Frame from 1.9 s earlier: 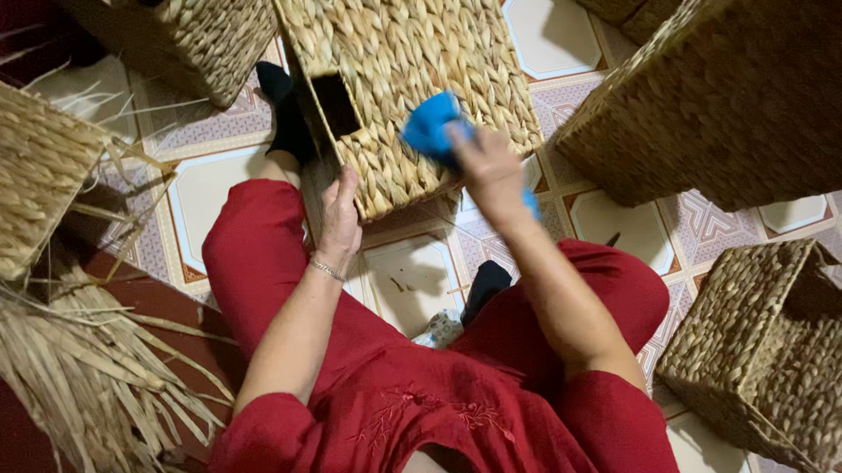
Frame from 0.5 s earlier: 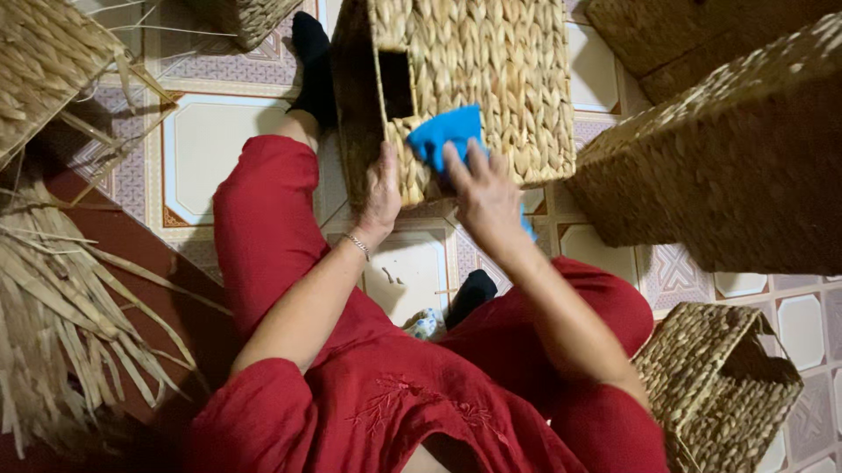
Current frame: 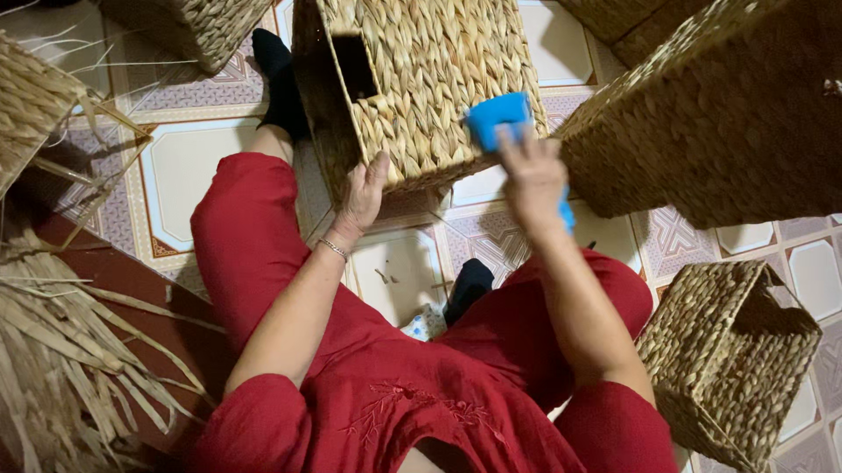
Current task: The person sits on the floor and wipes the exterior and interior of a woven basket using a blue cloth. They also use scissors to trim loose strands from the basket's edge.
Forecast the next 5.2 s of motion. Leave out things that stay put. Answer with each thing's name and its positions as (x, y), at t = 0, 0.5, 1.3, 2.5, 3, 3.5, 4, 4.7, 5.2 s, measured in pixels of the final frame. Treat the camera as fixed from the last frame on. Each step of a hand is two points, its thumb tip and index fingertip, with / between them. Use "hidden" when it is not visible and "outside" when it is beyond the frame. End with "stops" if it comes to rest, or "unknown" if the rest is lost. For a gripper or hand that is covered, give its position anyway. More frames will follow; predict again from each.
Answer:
woven basket with handle cutouts: (418, 85) (416, 75) (418, 63) (441, 108) (442, 108) (440, 106) (430, 96) (421, 74) (416, 77)
blue cloth: (503, 129) (389, 147) (407, 149) (421, 177) (393, 115) (480, 115) (419, 196) (439, 158) (509, 130)
left hand: (386, 154)/(380, 181) (362, 159)/(375, 159) (376, 151)/(375, 145) (351, 123)/(367, 126) (346, 111)/(363, 120) (364, 118)/(372, 147) (345, 103)/(360, 94) (371, 133)/(378, 129) (353, 123)/(360, 131)
right hand: (522, 169)/(504, 132) (413, 198)/(385, 162) (427, 198)/(405, 161) (429, 209)/(420, 183) (412, 160)/(384, 119) (505, 132)/(490, 110) (437, 232)/(416, 205) (442, 189)/(429, 160) (516, 162)/(512, 129)

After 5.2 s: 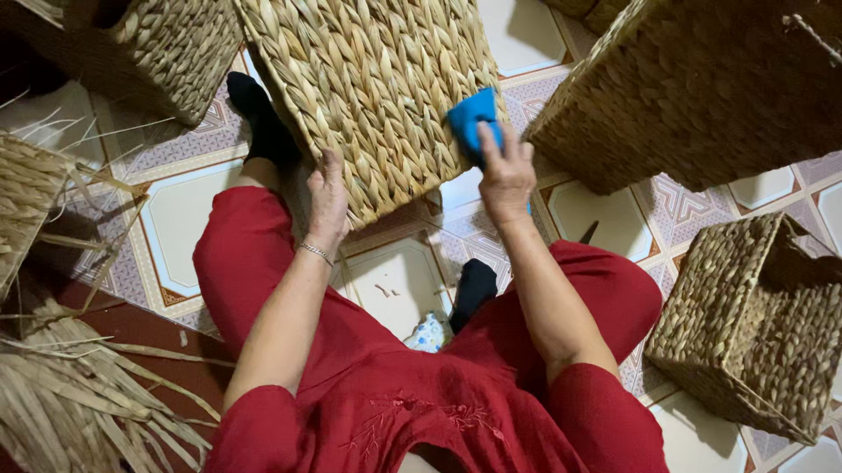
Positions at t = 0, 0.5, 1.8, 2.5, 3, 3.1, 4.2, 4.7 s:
woven basket with handle cutouts: (382, 92) (386, 84) (388, 96) (393, 115) (396, 105) (398, 111) (375, 92) (365, 75)
blue cloth: (479, 126) (374, 208) (440, 124) (383, 7) (448, 169) (487, 65) (505, 82) (396, 131)
left hand: (326, 148)/(340, 154) (325, 151)/(344, 150) (345, 165)/(353, 194) (358, 192)/(366, 213) (354, 185)/(355, 213) (361, 194)/(363, 216) (354, 172)/(356, 170) (332, 136)/(342, 151)
right hand: (493, 156)/(481, 125) (392, 242)/(367, 223) (452, 158)/(429, 130) (407, 55)/(370, 11) (474, 185)/(444, 173) (503, 97)/(478, 73) (499, 115)/(501, 74) (422, 160)/(393, 142)

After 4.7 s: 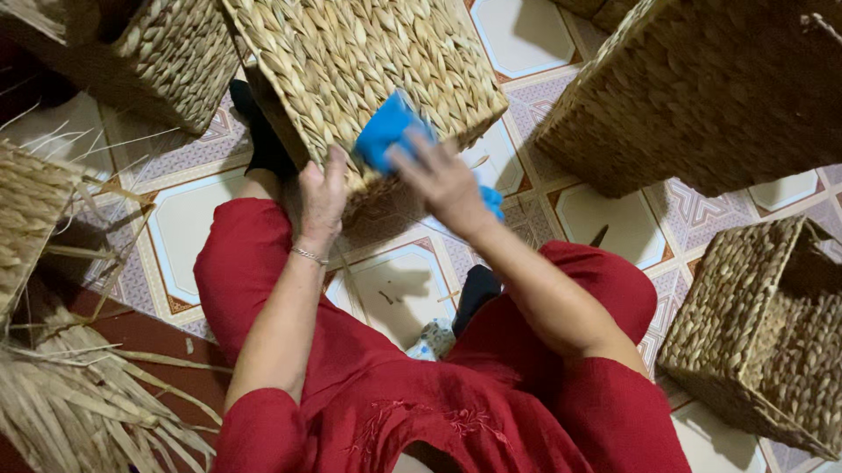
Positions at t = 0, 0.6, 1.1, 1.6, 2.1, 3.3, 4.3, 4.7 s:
woven basket with handle cutouts: (366, 81) (371, 88) (370, 105) (368, 97) (334, 91) (374, 79) (385, 93) (389, 96)
blue cloth: (397, 138) (367, 132) (498, 108) (506, 152) (459, 187) (386, 182) (362, 187) (368, 1)
left hand: (333, 144)/(344, 158) (289, 110)/(317, 107) (342, 164)/(333, 156) (259, 69)/(262, 119) (197, 9)/(208, 12) (272, 109)/(276, 137) (271, 131)/(313, 145) (284, 144)/(311, 158)
right hand: (424, 166)/(394, 150) (380, 177)/(355, 153) (508, 121)/(517, 83) (506, 134)/(517, 105) (460, 156)/(468, 130) (402, 214)/(376, 187) (394, 224)/(355, 198) (396, 37)/outside

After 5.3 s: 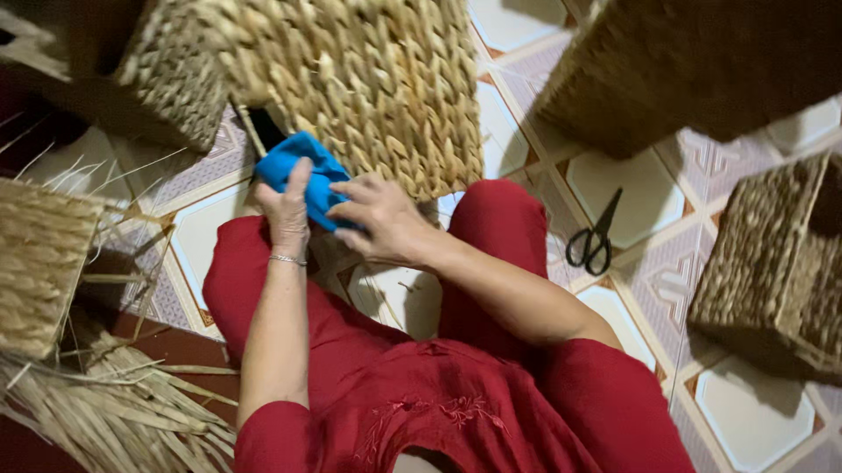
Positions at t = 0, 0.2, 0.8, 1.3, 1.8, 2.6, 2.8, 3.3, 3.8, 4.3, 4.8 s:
woven basket with handle cutouts: (362, 85) (344, 97) (320, 96) (322, 110) (319, 113) (315, 115) (315, 115) (317, 115) (323, 110) stops
blue cloth: (309, 180) (315, 194) (292, 215) (297, 221) (300, 226) (301, 227) (303, 228) (304, 226) (308, 224) stops
black-handled scissors: (597, 234) (597, 234) (591, 241) (586, 213) (542, 158) (543, 140) (543, 153) (545, 140) (545, 142) (549, 144) (545, 137)
left hand: (302, 163)/(293, 160) (285, 161)/(276, 157) (257, 177)/(256, 174) (261, 186)/(260, 182) (263, 190)/(261, 183) (264, 195)/(264, 189) (265, 194)/(266, 191) (267, 195)/(266, 191) (273, 193)/(269, 188) (275, 190)/(273, 189) (279, 191)/(276, 189)
right hand: (342, 237)/(329, 214) (511, 176)/(506, 168) (576, 256)/(588, 249) (580, 225)/(591, 198) (549, 192)/(552, 148) (601, 152)/(551, 126) (556, 176)/(548, 151) (538, 145)/(554, 180) (536, 146)/(555, 177) (550, 150)/(564, 186) (545, 136)/(559, 179)

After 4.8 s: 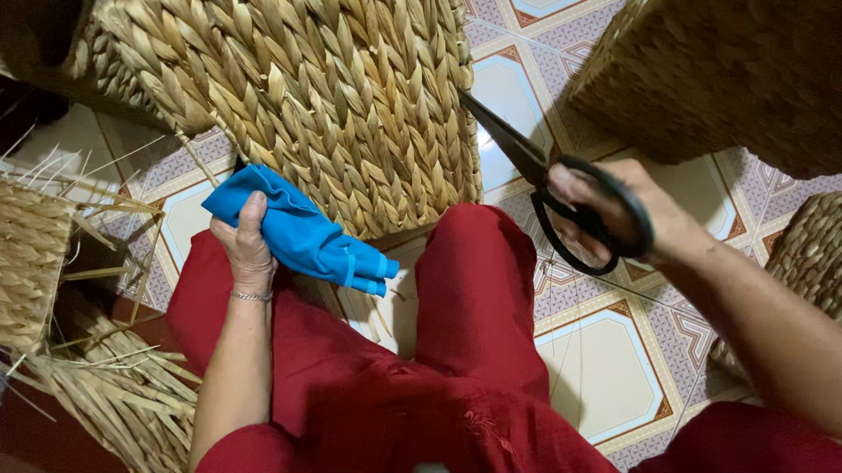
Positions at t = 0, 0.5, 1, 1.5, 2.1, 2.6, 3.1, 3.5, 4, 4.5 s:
woven basket with handle cutouts: (309, 95) (311, 96) (319, 97) (338, 96) (354, 88) (370, 83) (385, 77) (386, 87) (367, 98) (368, 107)
blue cloth: (295, 229) (296, 228) (300, 228) (302, 215) (309, 207) (301, 193) (327, 35) (361, 168) outside (431, 183)
black-handled scissors: (553, 177) (530, 160) (525, 173) (578, 201) (543, 234) stops
left hand: (256, 197)/(256, 191) (259, 198)/(254, 191) (262, 197)/(254, 186) (250, 182)/(258, 176) (264, 172)/(271, 171) (279, 160)/(295, 169) (272, 161)/(296, 155) (273, 156)/(300, 156) (270, 160)/(290, 171) (272, 160)/(293, 165)
right hand: (555, 172)/(568, 223) (529, 146)/(548, 202) (526, 139)/(555, 200) (592, 210)/(590, 194) (580, 227)/(596, 235) (321, 254)/(283, 195) (391, 43)/(328, 48) (412, 171)/(357, 181) (482, 23)/outside (472, 195)/(426, 185)

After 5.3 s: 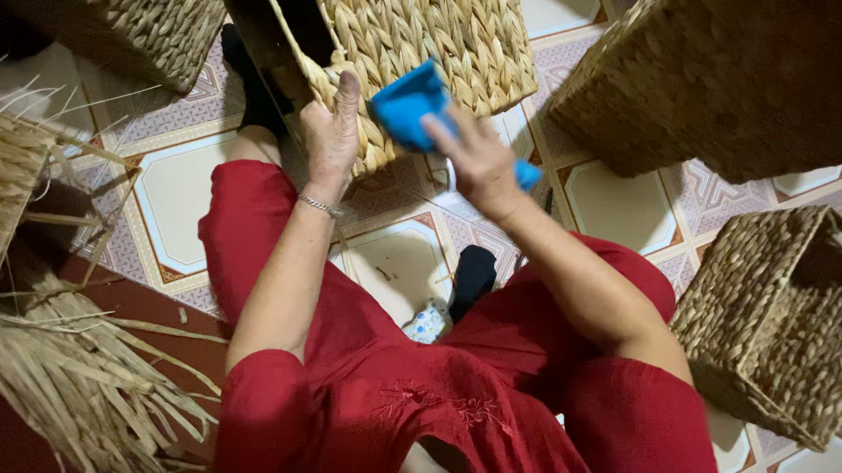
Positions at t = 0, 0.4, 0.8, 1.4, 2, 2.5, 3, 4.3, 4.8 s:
woven basket with handle cutouts: (388, 63) (372, 55) (375, 55) (373, 48) (377, 45) (370, 45) (372, 41) (376, 44) (393, 37)
blue cloth: (418, 112) (461, 76) (401, 85) (365, 120) (392, 79) (499, 41) (366, 107) (446, 60) (420, 35)
left hand: (350, 76)/(349, 119) (316, 82)/(335, 105) (349, 122)/(356, 112) (340, 119)/(358, 128) (375, 139)/(370, 126) (361, 128)/(362, 114) (357, 151)/(361, 140) (378, 152)/(374, 136) (450, 145)/(443, 122)
right hand: (459, 143)/(436, 113) (461, 125)/(462, 82) (448, 114)/(408, 92) (411, 156)/(378, 125) (420, 128)/(402, 89) (508, 75)/(499, 31) (418, 146)/(384, 112) (462, 102)/(451, 57) (431, 92)/(429, 28)

